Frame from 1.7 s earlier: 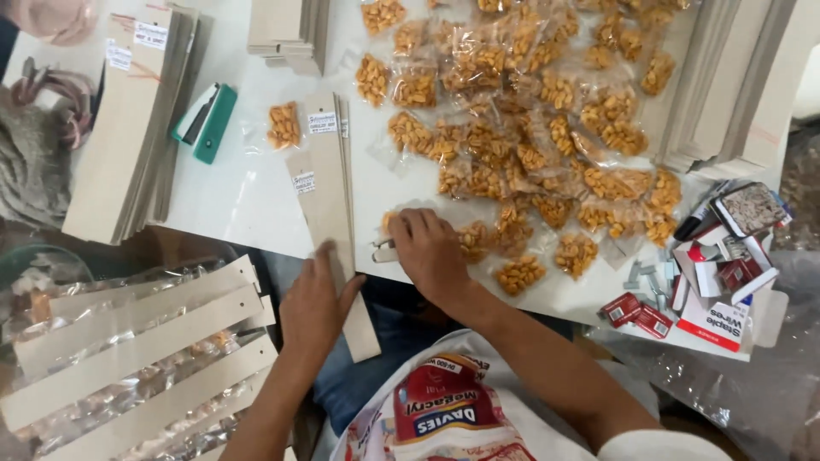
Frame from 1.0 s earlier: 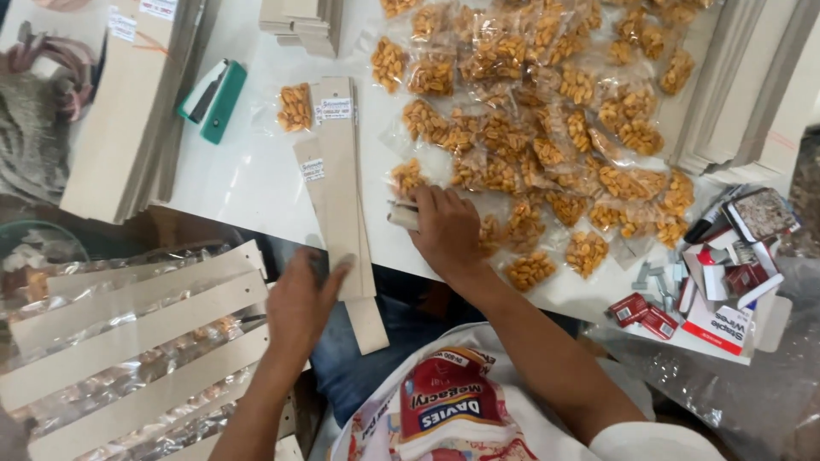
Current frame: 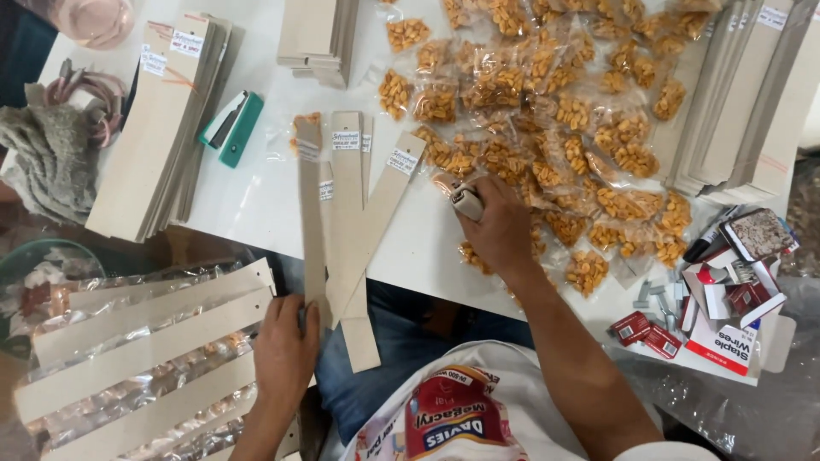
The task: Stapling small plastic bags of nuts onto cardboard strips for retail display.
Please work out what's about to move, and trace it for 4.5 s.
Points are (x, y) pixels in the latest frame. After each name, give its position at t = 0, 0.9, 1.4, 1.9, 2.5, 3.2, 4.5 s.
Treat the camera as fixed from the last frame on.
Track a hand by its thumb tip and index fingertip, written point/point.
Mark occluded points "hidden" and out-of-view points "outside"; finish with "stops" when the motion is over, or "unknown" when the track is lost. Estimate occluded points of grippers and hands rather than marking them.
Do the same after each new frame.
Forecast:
white stapler: (468, 204) (406, 201) (416, 158) (365, 155) (410, 171) (292, 127) (405, 167)
labelled cardboard strip: (379, 220) (327, 79) (329, 99) (294, 99) (236, 143) (247, 116) (306, 96)
labelled cardboard strip: (311, 211) hidden hidden hidden (350, 177) stops
small bag of nuts: (445, 183) (370, 244) (384, 229) (363, 218) (344, 218) (353, 224) hidden
small bag of nuts: (302, 132) (302, 132) (302, 132) (302, 132) (302, 132) (326, 160) (365, 218)
left hand: (313, 305)/(308, 307) (339, 202)/(366, 195) (367, 205)/(373, 185) (350, 208)/(314, 173) (319, 216)/(322, 206) (328, 223)/(330, 221) (318, 189)/(360, 194)
right hand: (456, 207)/(467, 196) (395, 220)/(391, 194) (382, 184)/(396, 143) (369, 91)/(363, 134) (425, 178)/(429, 163) (304, 143)/(304, 135) (383, 187)/(393, 180)

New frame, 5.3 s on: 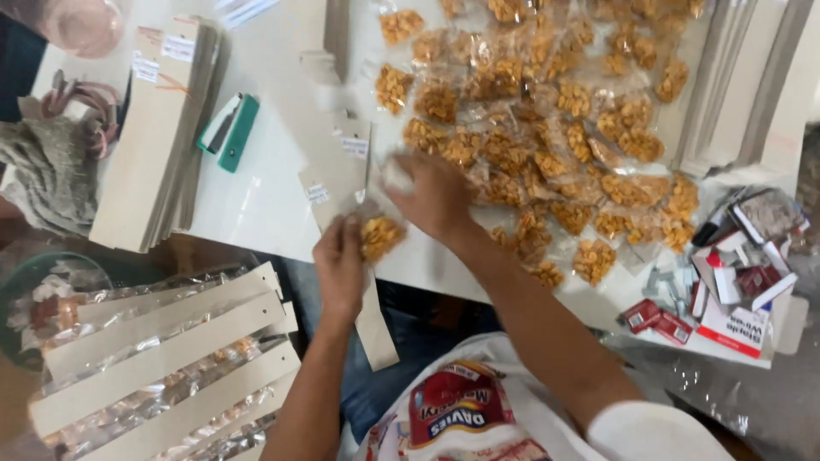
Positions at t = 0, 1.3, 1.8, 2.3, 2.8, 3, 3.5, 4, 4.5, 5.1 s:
white stapler: (396, 175) (389, 114) (438, 64) (454, 83) (485, 125) (453, 161) (405, 186) (419, 159) (404, 128) (446, 79)
labelled cardboard strip: (305, 109) (322, 95) (297, 101) (293, 93) (312, 117) (294, 114) (360, 103) (338, 106) (346, 95) (317, 127)
small bag of nuts: hidden (378, 203) (374, 207) (374, 205) (385, 218) (381, 221) hidden hidden hidden hidden
small bag of nuts: hidden hidden hidden (425, 93) (420, 169) (420, 169) (400, 227) (394, 228) (396, 212) (378, 212)
left hand: (358, 214)/(366, 216) (351, 184)/(365, 206) (347, 190)/(356, 186) (354, 166)/(349, 167) (364, 181)/(357, 178) (355, 189)/(346, 183) (372, 184)/(389, 183) (382, 187)/(393, 202) (377, 185)/(385, 217) (350, 179)/(345, 174)
right hand: (397, 189)/(397, 161) (361, 108)/(363, 128) (419, 79)/(447, 66) (448, 99)/(459, 71) (465, 147)/(486, 117) (449, 179)/(465, 156) (401, 205)/(393, 171) (402, 183)/(405, 153) (383, 102)/(382, 124) (433, 93)/(449, 71)

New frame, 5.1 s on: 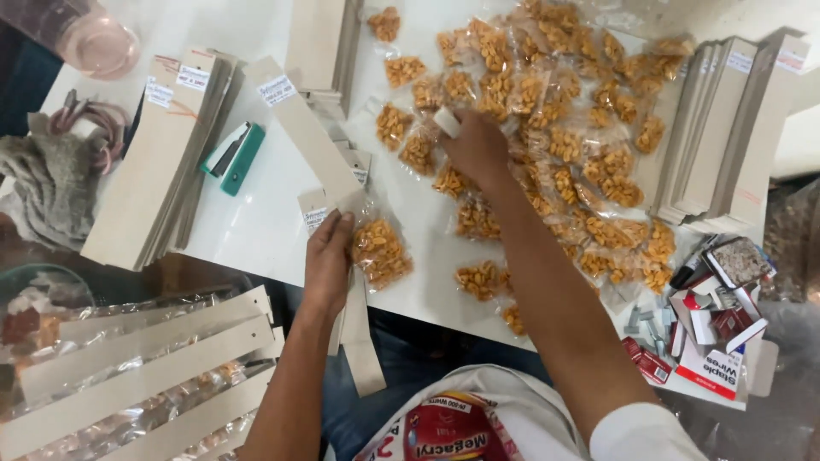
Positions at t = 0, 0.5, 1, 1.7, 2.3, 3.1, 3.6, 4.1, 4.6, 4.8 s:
white stapler: (447, 123) (394, 172) (410, 183) (414, 182) (388, 130) (382, 111) (454, 143) (392, 164) (419, 174) (396, 180)
labelled cardboard strip: (324, 160) (347, 153) (388, 155) (368, 159) (364, 185) (353, 196) (351, 189) (310, 203) (353, 177) (343, 180)
small bag of nuts: (418, 151) (384, 233) (402, 249) hidden hidden hidden hidden hidden hidden hidden
small bag of nuts: hidden hidden (463, 172) (386, 235) (394, 233) (374, 219) hidden hidden hidden hidden
small bag of nuts: (383, 23) (383, 23) (383, 23) (383, 23) (383, 23) (378, 64) (409, 180) (416, 194) (378, 232) (379, 239)
small bag of nuts: (404, 70) (404, 70) (404, 70) (404, 70) (404, 70) (431, 135) (450, 178) hidden hidden hidden
left hand: (352, 211)/(346, 205) (353, 204)/(375, 204) (389, 226)/(398, 222) (366, 202)/(378, 201) (365, 216)/(376, 233) (349, 213)/(360, 224) (354, 210)/(361, 240) (332, 222)/(331, 230) (348, 210)/(352, 197) (344, 212)/(369, 209)
right hand: (434, 134)/(450, 115) (373, 186)/(386, 163) (394, 129)/(390, 148) (396, 192)/(404, 177) (368, 127)/(375, 128) (384, 126)/(368, 66) (438, 159)/(442, 133) (406, 175)/(406, 160) (403, 201)/(406, 193) (380, 193)/(391, 184)

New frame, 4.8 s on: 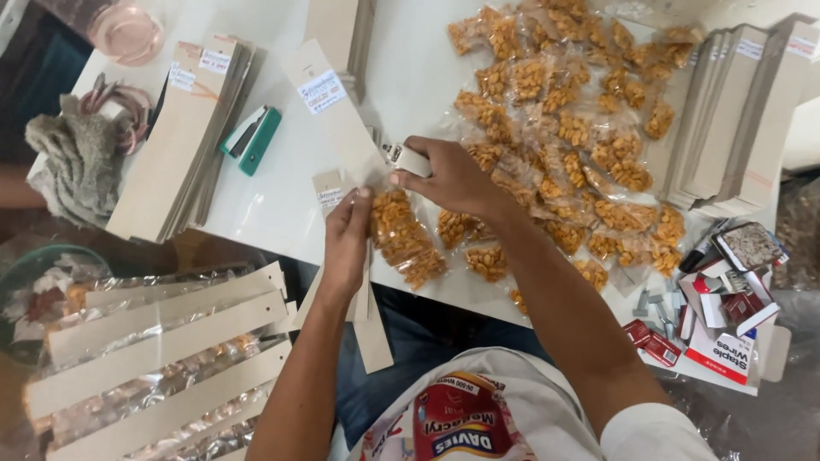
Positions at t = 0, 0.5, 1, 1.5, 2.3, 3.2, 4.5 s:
white stapler: (409, 159) (403, 145) (466, 177) (453, 251) (512, 163) (398, 160) (426, 168)
labelled cardboard strip: (359, 156) (382, 168) (325, 180) (310, 166) (331, 180) (359, 159) (350, 189)
small bag of nuts: (392, 213) (406, 232) (356, 214) (335, 191) (357, 215) hidden hidden
small bag of nuts: hidden (442, 160) (442, 160) (442, 160) (442, 160) (378, 211) (367, 205)
left hand: (359, 185)/(383, 187) (389, 206)/(395, 201) (332, 196)/(323, 188) (315, 164)/(314, 164) (334, 190)/(335, 177) (351, 180)/(374, 182) (349, 191)/(346, 188)
right hand: (394, 171)/(404, 163) (389, 99)/(374, 136) (433, 181)/(446, 177) (439, 236)/(423, 229) (452, 187)/(474, 177) (383, 177)/(383, 164) (434, 176)/(438, 158)

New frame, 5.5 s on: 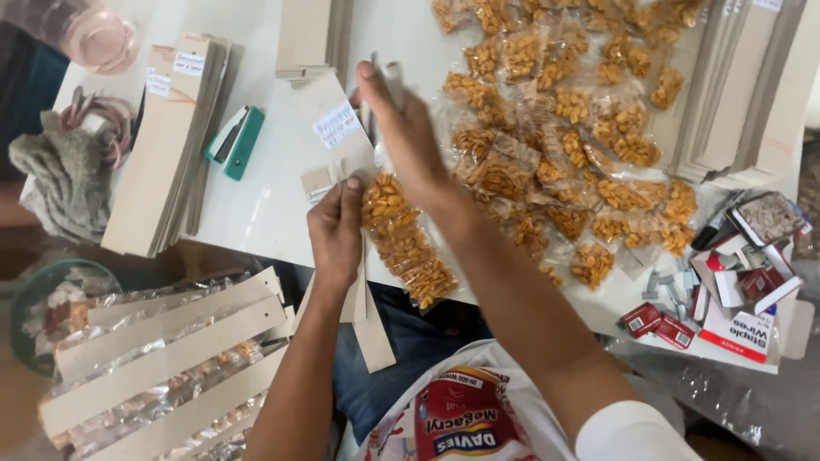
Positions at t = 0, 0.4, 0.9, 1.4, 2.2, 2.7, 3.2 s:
white stapler: (383, 97) (438, 135) (403, 124) (401, 104) (460, 320) (414, 278) (412, 249)
labelled cardboard strip: (366, 179) (374, 185) (388, 192) (398, 198) (378, 196) (372, 194) (378, 199)
small bag of nuts: hidden hidden (377, 180) (403, 204) (368, 173) stops
left hand: (354, 186)/(377, 204) (364, 176)/(379, 171) (333, 151)/(365, 152) (388, 185)/(403, 178) (360, 154)/(367, 156) (353, 155)/(363, 157) (344, 157)/(358, 165)
right hand: (366, 82)/(362, 121) (439, 132)/(449, 112) (388, 138)/(399, 139) (382, 69)/(373, 116) (464, 291)/(440, 282) (418, 283)/(410, 260) (409, 259)/(406, 235)

